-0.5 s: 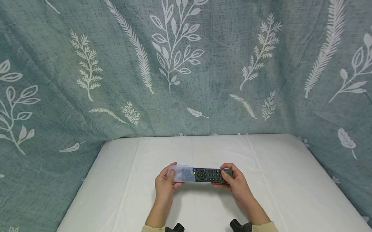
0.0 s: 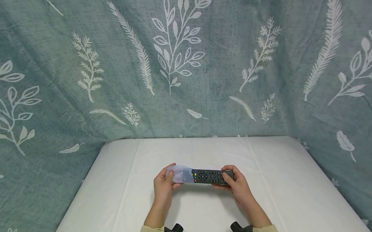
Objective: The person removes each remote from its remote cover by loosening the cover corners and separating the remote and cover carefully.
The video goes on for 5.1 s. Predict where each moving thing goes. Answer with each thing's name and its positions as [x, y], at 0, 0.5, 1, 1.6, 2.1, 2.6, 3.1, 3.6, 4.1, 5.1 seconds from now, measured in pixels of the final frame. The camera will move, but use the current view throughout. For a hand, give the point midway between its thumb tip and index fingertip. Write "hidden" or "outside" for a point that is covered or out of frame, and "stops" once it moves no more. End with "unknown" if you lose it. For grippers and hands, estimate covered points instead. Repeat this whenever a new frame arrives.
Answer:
black remote control: [209, 177] [210, 177] [211, 177] [211, 177] [224, 173] [222, 173] [220, 174] [219, 174] [217, 174] [213, 179]
translucent pale blue remote cover: [179, 174] [178, 175] [177, 175] [176, 175] [168, 174] [173, 176] [180, 179] [188, 185] [188, 184] [186, 183]
left hand: [178, 165] [178, 166] [177, 166] [176, 166] [168, 167] [174, 169] [180, 171] [188, 176] stops
right hand: [224, 168] [225, 169] [226, 170] [226, 169] [241, 166] [238, 167] [237, 168] [234, 171] [230, 174] [227, 183]

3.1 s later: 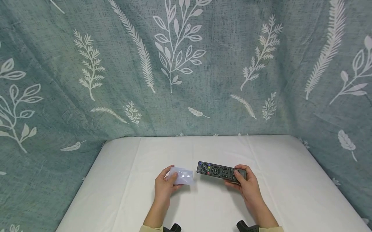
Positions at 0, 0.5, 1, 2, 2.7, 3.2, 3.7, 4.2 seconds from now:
black remote control: [221, 172] [220, 172] [217, 173] [214, 177] [213, 179] [213, 179] stops
translucent pale blue remote cover: [180, 177] [188, 183] [189, 182] [187, 181] [187, 179] [186, 179] [190, 179] [191, 177]
left hand: [180, 169] [188, 174] [189, 174] [191, 176] [190, 176] [190, 176] [193, 175] [195, 173]
right hand: [237, 167] [234, 170] [230, 172] [227, 181] [225, 182] [218, 177] [214, 176] [211, 176]

